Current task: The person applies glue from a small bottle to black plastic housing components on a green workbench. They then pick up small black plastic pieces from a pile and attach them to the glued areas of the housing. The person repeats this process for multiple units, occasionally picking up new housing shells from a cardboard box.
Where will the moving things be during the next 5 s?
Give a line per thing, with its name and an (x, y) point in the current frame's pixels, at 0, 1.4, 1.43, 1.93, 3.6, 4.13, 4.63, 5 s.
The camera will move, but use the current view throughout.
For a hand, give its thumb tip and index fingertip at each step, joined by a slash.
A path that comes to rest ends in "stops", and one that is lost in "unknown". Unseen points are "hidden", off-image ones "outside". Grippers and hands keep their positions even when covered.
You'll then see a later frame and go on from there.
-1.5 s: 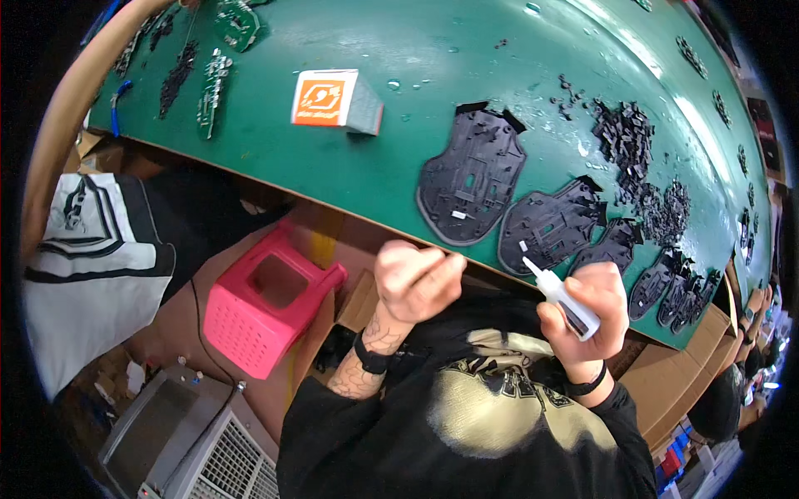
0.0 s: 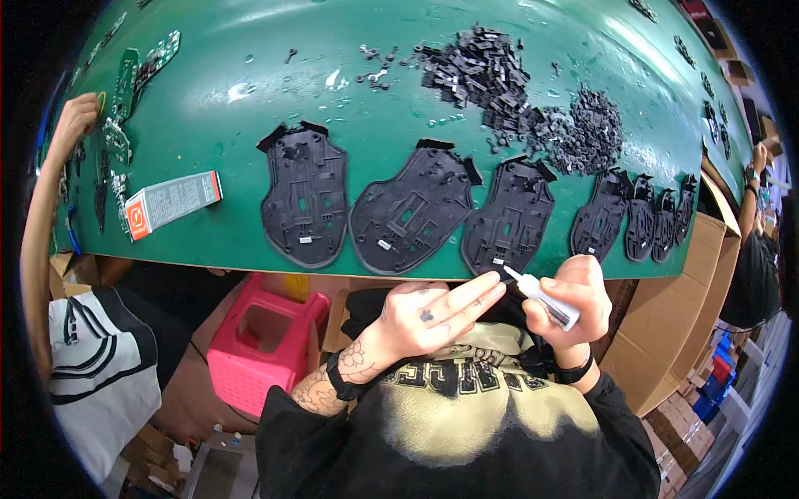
small white glue bottle: (546, 301) (623, 283) (623, 282) (628, 286) (677, 274) (685, 273) stops
left hand: (470, 310)/(497, 288) (536, 315)/(571, 283) (536, 315)/(570, 283) (539, 313)/(571, 283) (601, 300)/(624, 272) (598, 300)/(625, 270) (628, 300)/(651, 274) (624, 294)/(643, 271)
right hand: (517, 297)/(547, 281) (585, 277)/(617, 269) (584, 277)/(616, 269) (597, 285)/(619, 273) (662, 270)/(668, 268) (677, 259)/(677, 270) (679, 250)/(680, 269) (676, 251)/(679, 272)

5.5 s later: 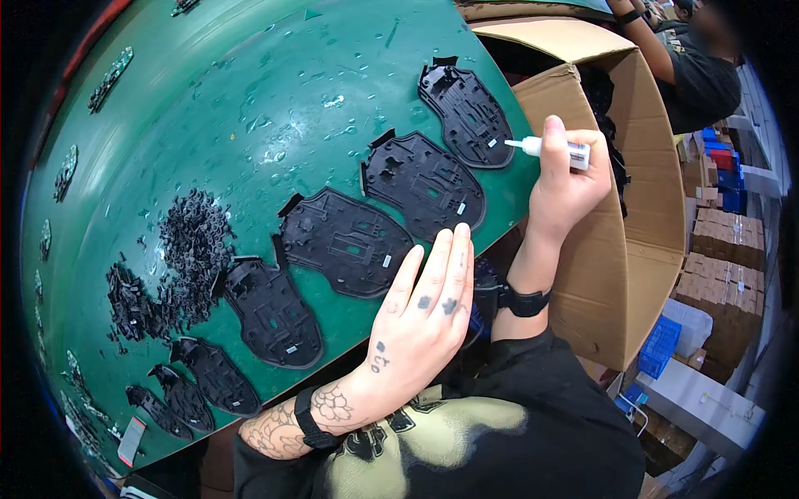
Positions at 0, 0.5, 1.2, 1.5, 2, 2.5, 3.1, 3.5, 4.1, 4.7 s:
small white glue bottle: (556, 151) (546, 143) (553, 124) (487, 1) (57, 331) (82, 294) (82, 301) stops
black plastic mouse housing: (160, 413) (160, 413) (160, 413) (160, 413) (160, 413) (166, 427) (144, 393) (143, 380) (132, 380) (150, 373)
right hand: (554, 118)/(558, 147) (526, 111)/(545, 138) (576, 118)/(567, 106) (519, 65)/(474, 18) (86, 306)/(76, 282) (112, 283)/(101, 266) (175, 216)/(170, 205) (139, 373)/(131, 367) (159, 383)/(145, 381) (154, 258)/(159, 242)

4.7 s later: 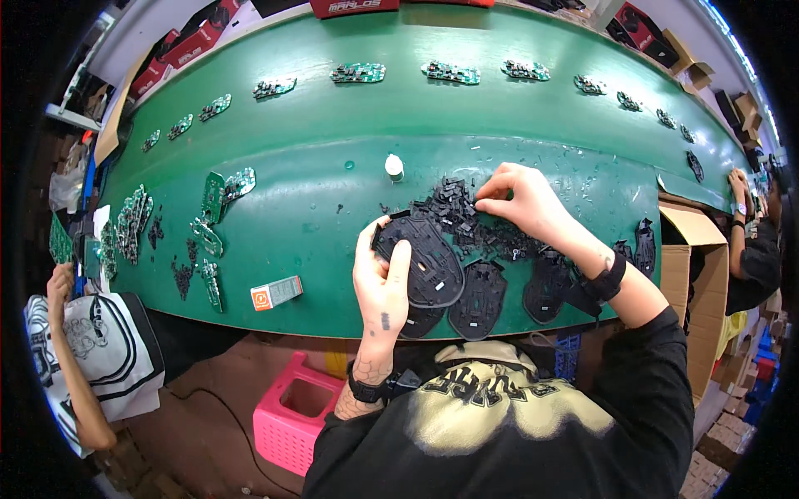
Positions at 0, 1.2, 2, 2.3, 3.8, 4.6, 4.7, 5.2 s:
black plastic mouse housing: (422, 259) (534, 215) (672, 155) (691, 157) stops
black plastic mouse housing: (422, 321) (422, 321) (433, 295) (428, 294) (484, 238) (480, 247) (465, 263) (416, 268)
left hand: (405, 239)/(387, 215) (509, 225)/(484, 177) (421, 280)/(411, 246) (425, 281)/(415, 254) (470, 214)/(457, 184) (469, 228)/(456, 195) (449, 242)/(437, 210) (398, 255)/(382, 226)
right hand: (483, 205)/(484, 199) (543, 203)/(526, 192) (675, 150)/(687, 155) (668, 102)/(665, 97) (528, 249)/(519, 242) (503, 271)/(509, 251) (497, 261)/(504, 244) (492, 232)/(489, 221)

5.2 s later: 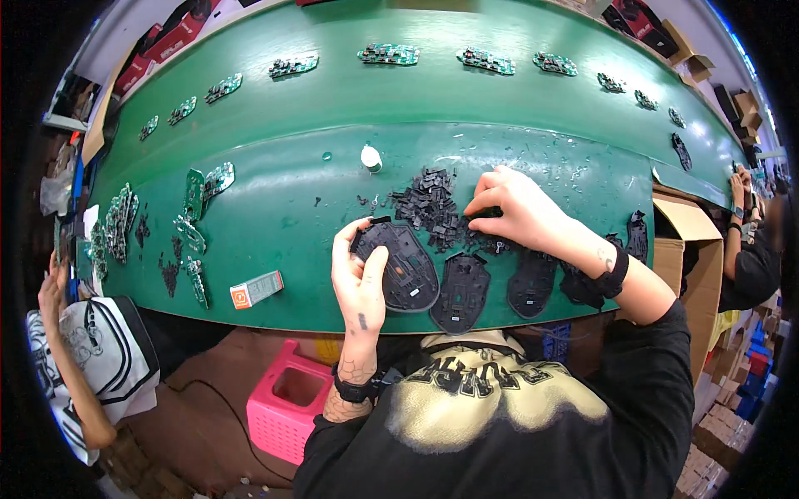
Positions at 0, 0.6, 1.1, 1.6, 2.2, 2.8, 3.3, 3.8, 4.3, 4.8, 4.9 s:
black plastic mouse housing: (399, 264) (433, 246) (473, 214) (538, 200) (653, 144) (668, 143) stops
black plastic mouse housing: (461, 293) (461, 293) (461, 293) (461, 293) (461, 293) (450, 293) (431, 276) (458, 253) (464, 247) (465, 251) (455, 255)
small black plastic piece: hidden hidden hidden hidden hidden hidden (523, 196) (497, 258) (489, 267) hidden hidden
left hand: (383, 249)/(366, 220) (418, 231)/(399, 192) (461, 211)/(433, 171) (531, 213)/(500, 156) (415, 280)/(413, 256) (443, 282)/(433, 259) (418, 260)/(406, 239) (449, 227)/(438, 206) (454, 221)/(443, 201) (456, 231)/(444, 209) (442, 230)/(428, 208)
right hand: (479, 224)/(476, 213) (497, 198)/(490, 185) (510, 190)/(505, 184) (549, 183)/(535, 180) (658, 139)/(665, 139) (544, 197)/(541, 187) (532, 195)/(531, 190) (507, 258)/(500, 251) (506, 271)/(498, 263) (491, 273)/(492, 249) (491, 264)/(490, 240)

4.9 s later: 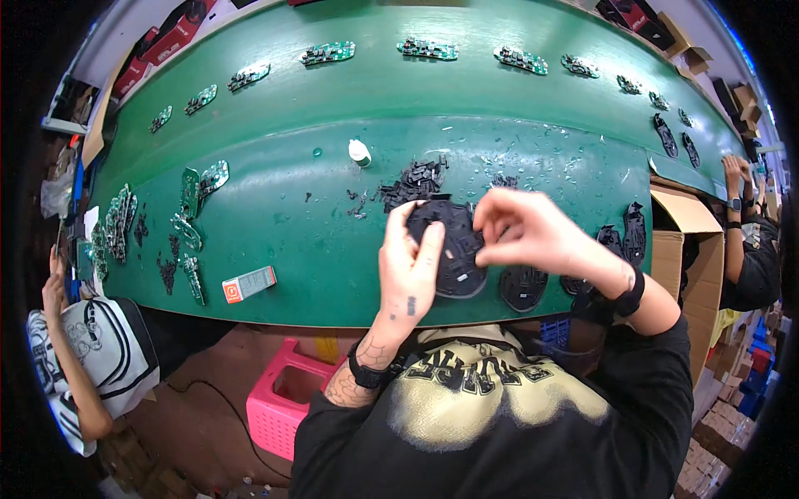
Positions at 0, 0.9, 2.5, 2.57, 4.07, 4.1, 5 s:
black plastic mouse housing: (449, 248) (431, 239) (642, 128) (645, 129) (656, 132) stops
black plastic mouse housing: (523, 283) (523, 283) (519, 277) (517, 272) (408, 253) (407, 254) (428, 241)
left hand: (436, 222)/(422, 200) (415, 234)/(391, 192) (513, 260)/(519, 237) (507, 262)/(511, 237) (397, 231)/(394, 214) (397, 231)/(394, 214) (418, 218)/(407, 192)
right hand: (486, 257)/(485, 232) (492, 203)/(486, 197) (646, 126)/(654, 132) (649, 122)/(661, 128) (537, 197)/(535, 189) (537, 197)/(537, 189) (474, 263)/(468, 253)

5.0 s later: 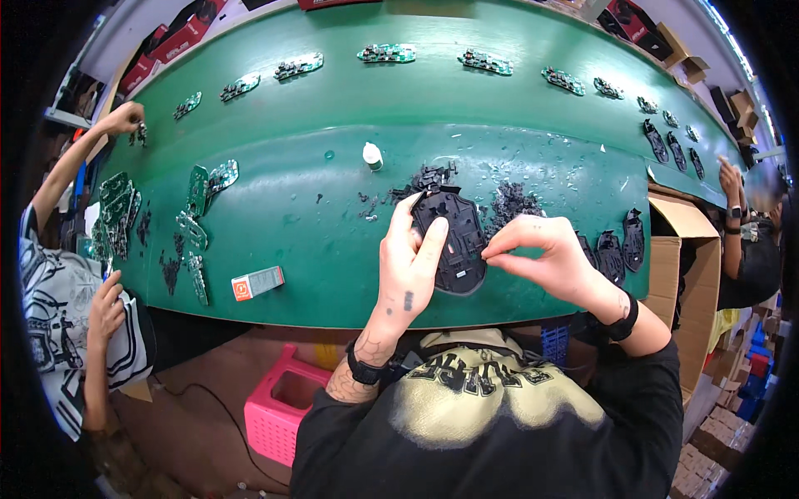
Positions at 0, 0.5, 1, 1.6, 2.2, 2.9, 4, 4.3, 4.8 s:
black plastic mouse housing: (451, 242) (451, 239) (420, 240) (416, 239) (485, 216) (584, 150) (621, 126) stops
black plastic mouse housing: (583, 252) (583, 252) (583, 252) (583, 252) (583, 252) (583, 252) (408, 250) (392, 250) (413, 246)
small black plastic piece: hidden hidden hidden hidden hidden hidden hidden (508, 196) (474, 242)
left hand: (441, 220)/(429, 196) (439, 222)/(427, 195) (405, 223)/(393, 199) (399, 231)/(379, 204) (467, 215)/(456, 175) (552, 226)/(536, 174) (393, 228)/(397, 219) (383, 231)/(386, 221) (407, 229)/(407, 207)
right hand: (496, 263)/(490, 253) (487, 260)/(487, 251) (466, 169)/(455, 158) (455, 186)/(444, 179) (513, 206)/(508, 190) (589, 143)/(581, 136) (519, 198)/(518, 189) (515, 201)/(515, 194) (484, 243)/(485, 235)

